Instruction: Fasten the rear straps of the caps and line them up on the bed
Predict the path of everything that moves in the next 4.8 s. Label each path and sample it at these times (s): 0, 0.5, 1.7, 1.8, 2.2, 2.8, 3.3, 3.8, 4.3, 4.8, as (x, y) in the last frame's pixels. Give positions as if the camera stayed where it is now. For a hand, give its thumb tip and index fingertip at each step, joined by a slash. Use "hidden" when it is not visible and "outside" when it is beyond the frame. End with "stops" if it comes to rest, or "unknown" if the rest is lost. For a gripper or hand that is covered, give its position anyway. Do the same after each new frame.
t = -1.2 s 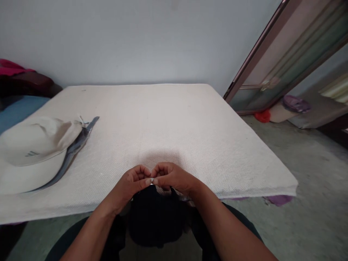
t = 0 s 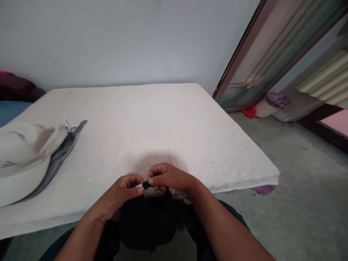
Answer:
navy baseball cap: (148, 221) (150, 221) (157, 185) (157, 183) (175, 177) (161, 166) (174, 161) (165, 152) (165, 142) (161, 135)
left hand: (145, 187)/(145, 185) (145, 179)/(146, 186) (134, 153)/(141, 152) (134, 150)/(141, 149) (146, 167)/(154, 162) (131, 147)/(133, 141) (153, 148)/(159, 142) (139, 137)/(146, 129) (141, 136)/(146, 128) (143, 140)/(147, 134)
right hand: (150, 183)/(151, 183) (152, 178)/(154, 179) (179, 146)/(174, 143) (178, 147)/(173, 143) (191, 138)/(189, 135) (186, 142)/(189, 147) (193, 140)/(194, 140) (196, 141)/(189, 144) (204, 137)/(188, 128) (193, 136)/(185, 132)

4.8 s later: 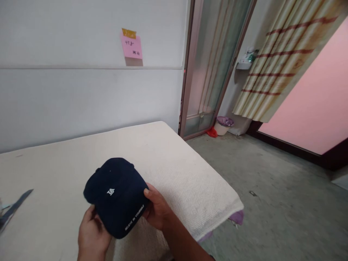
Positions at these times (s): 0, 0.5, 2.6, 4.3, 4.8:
navy baseball cap: (116, 195) (114, 191) hidden (167, 143) (167, 143)
left hand: (99, 204)/(103, 195) (97, 202)/(101, 195) (117, 205)/(117, 201) outside unknown
right hand: (144, 191)/(139, 185) (141, 197)/(141, 196) unknown

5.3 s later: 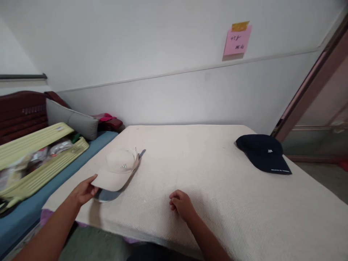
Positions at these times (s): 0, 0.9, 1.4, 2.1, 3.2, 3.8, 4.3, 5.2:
beige baseball cap: (116, 168) (232, 226) (235, 230) (217, 233) (211, 250) (197, 247) (202, 250) (203, 255)
left hand: (100, 176)/(99, 175) (189, 236)/(194, 216) (183, 220)/(183, 205) (171, 215)/(176, 206) (175, 216)/(179, 214) (184, 208)/(188, 203) (188, 207)/(189, 209) (188, 216)/(186, 211)
right hand: (173, 201)/(171, 198) (259, 175)/(234, 181) (252, 179)/(237, 190) (227, 188)/(227, 195) (238, 237)/(219, 224) (209, 192)/(200, 197) (213, 197)/(215, 203) (204, 215)/(208, 221)

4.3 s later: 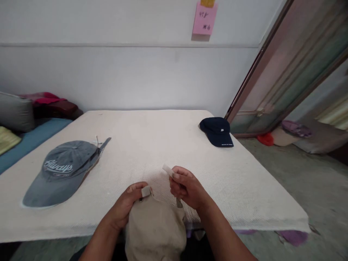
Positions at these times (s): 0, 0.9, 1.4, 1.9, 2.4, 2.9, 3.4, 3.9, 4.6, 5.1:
beige baseball cap: (156, 229) (156, 236) (156, 236) (157, 237) stops
left hand: (149, 190)/(152, 191) (150, 198)/(150, 193) (151, 196)/(151, 191) (152, 196)/(151, 192) (154, 198)/(154, 195) (155, 195)/(156, 195) (153, 191)/(156, 196) (154, 195)/(156, 200) (156, 197)/(158, 201) (156, 197)/(159, 199)
right hand: (174, 175)/(175, 180) (165, 193)/(168, 198) (165, 193)/(168, 198) (165, 194)/(170, 199) (164, 196)/(169, 200) (163, 196)/(166, 200) (165, 193)/(165, 196) (161, 198)/(160, 194) (164, 199)/(168, 202) (166, 196)/(164, 193)

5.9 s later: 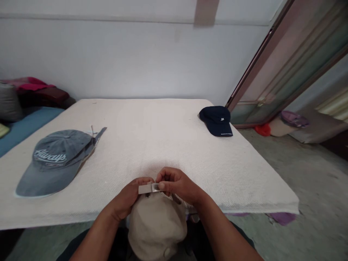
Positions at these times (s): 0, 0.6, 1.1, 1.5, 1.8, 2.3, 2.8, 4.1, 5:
left hand: (155, 187)/(158, 188) (155, 186)/(157, 189) (158, 194)/(161, 188) (158, 191)/(160, 190) (151, 181)/(158, 187) (158, 192)/(164, 190) (156, 188)/(161, 189) (159, 186)/(165, 187) (155, 188)/(160, 186)
right hand: (158, 187)/(158, 185) (164, 188)/(160, 182) (159, 190)/(158, 186) (158, 191)/(157, 186) (158, 190)/(157, 186) (158, 190)/(157, 186) (163, 188)/(159, 183) (159, 186)/(157, 182) (160, 178)/(159, 175)

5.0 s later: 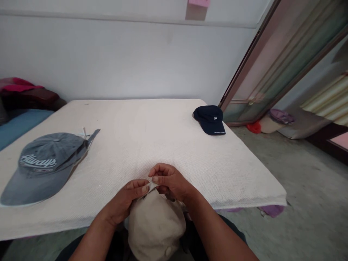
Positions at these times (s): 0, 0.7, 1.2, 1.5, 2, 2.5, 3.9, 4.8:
beige baseball cap: (157, 224) (143, 200) (161, 189) (156, 183) (146, 160) (180, 102) (184, 121) (184, 121)
left hand: (150, 189)/(155, 187) (118, 163)/(132, 162) (139, 182)/(141, 178) (131, 164)/(135, 154) (124, 153)/(124, 141) (135, 152)/(140, 145) (64, 184)/(58, 184) (11, 214)/(17, 209)
right hand: (154, 179)/(153, 176) (165, 177)/(161, 174) (184, 149)/(185, 152) (183, 149)/(180, 152) (180, 167)/(171, 163) (195, 120)/(196, 119) (172, 156)/(172, 155) (168, 157)/(169, 155)

